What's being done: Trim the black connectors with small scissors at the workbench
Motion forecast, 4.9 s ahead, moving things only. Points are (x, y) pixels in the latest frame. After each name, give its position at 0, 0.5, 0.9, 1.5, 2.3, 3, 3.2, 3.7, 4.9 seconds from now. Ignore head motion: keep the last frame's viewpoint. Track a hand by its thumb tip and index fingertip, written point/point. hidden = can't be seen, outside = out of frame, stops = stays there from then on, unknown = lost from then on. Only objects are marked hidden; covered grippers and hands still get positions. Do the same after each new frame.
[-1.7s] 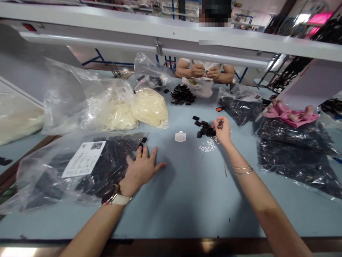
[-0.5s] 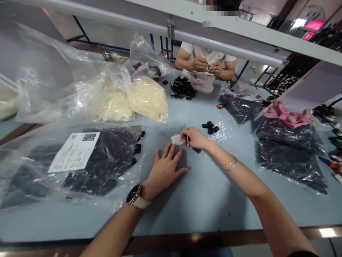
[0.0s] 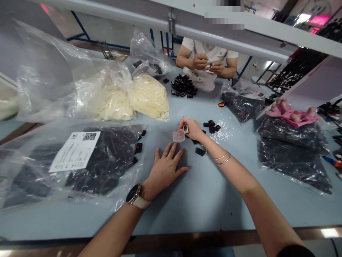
small metal thread scissors: (185, 128) (192, 122) (195, 125) (196, 126) (197, 126) (203, 151) (206, 153) (214, 143) (207, 152)
red and white tag: (178, 136) (184, 120) (188, 123) (185, 123) (179, 124) stops
black connector: (200, 151) (200, 151) (200, 151) (200, 151) (200, 151) (184, 154) (182, 155) (181, 160) (183, 161)
black connector: (195, 141) (195, 141) (195, 141) (195, 141) (195, 141) (198, 148) (198, 151) (192, 148) (192, 148)
left hand: (186, 166)/(183, 150) (186, 166)/(183, 150) (186, 166)/(183, 150) (185, 166)/(183, 150) (185, 166)/(183, 150) (179, 157)/(178, 155) (179, 158)/(177, 156) (178, 157)/(180, 157) (180, 164)/(183, 160)
right hand: (180, 131)/(181, 129) (190, 121)/(188, 122) (196, 126)/(192, 129) unknown

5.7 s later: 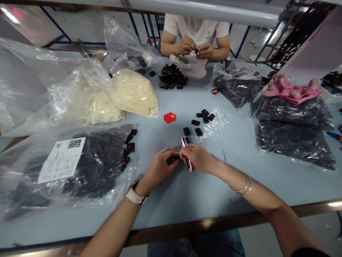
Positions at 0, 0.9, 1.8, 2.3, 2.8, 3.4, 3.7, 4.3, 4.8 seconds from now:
small metal thread scissors: (187, 156) (205, 140) (188, 155) (189, 157) (190, 158) (195, 150) (197, 151) (195, 152) (193, 152)
right hand: (188, 158)/(183, 161) (205, 141)/(202, 139) (189, 161)/(183, 159) (185, 157)/(183, 161) (180, 157)/(183, 157) (196, 145)/(180, 147) (189, 145)/(187, 153) (185, 148)/(185, 154) (184, 146)/(184, 153)

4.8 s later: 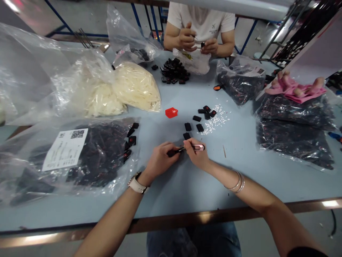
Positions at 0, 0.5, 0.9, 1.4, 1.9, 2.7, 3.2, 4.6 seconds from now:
left hand: (178, 152)/(178, 153) (178, 152)/(179, 153) (177, 152)/(178, 153) (177, 152)/(178, 154) (177, 152)/(178, 153) (177, 152)/(177, 153) (177, 151)/(176, 154) (177, 151)/(171, 153)
right hand: (185, 141)/(185, 148) (187, 140)/(186, 148) (186, 141)/(186, 148) (183, 143)/(183, 149) (186, 142)/(184, 149) (184, 143)/(183, 150) (180, 147)/(181, 153) (183, 145)/(182, 151)

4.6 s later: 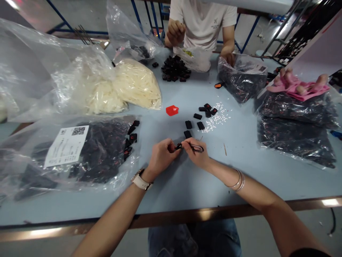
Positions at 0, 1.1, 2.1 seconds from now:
small metal thread scissors: (194, 147) (199, 141) (194, 144)
right hand: (183, 143)/(183, 148) (189, 137)/(189, 139) (184, 142)/(184, 137)

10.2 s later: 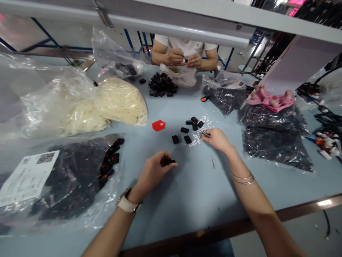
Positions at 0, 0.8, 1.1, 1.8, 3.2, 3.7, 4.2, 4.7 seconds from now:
small metal thread scissors: (206, 135) (192, 143) (180, 156) (176, 160) (180, 152) (179, 159) (193, 153) (184, 156)
left hand: (176, 163)/(169, 162) (172, 161)/(170, 159) (172, 161)/(171, 159) (170, 162)/(170, 159) (171, 158)/(167, 158) stops
right hand: (203, 138)/(205, 141) (185, 147)/(186, 148) (174, 159)/(171, 157) (174, 159)/(169, 156) (172, 153)/(170, 156) (178, 158)/(169, 156) (188, 145)/(179, 145) (182, 146)/(180, 157)

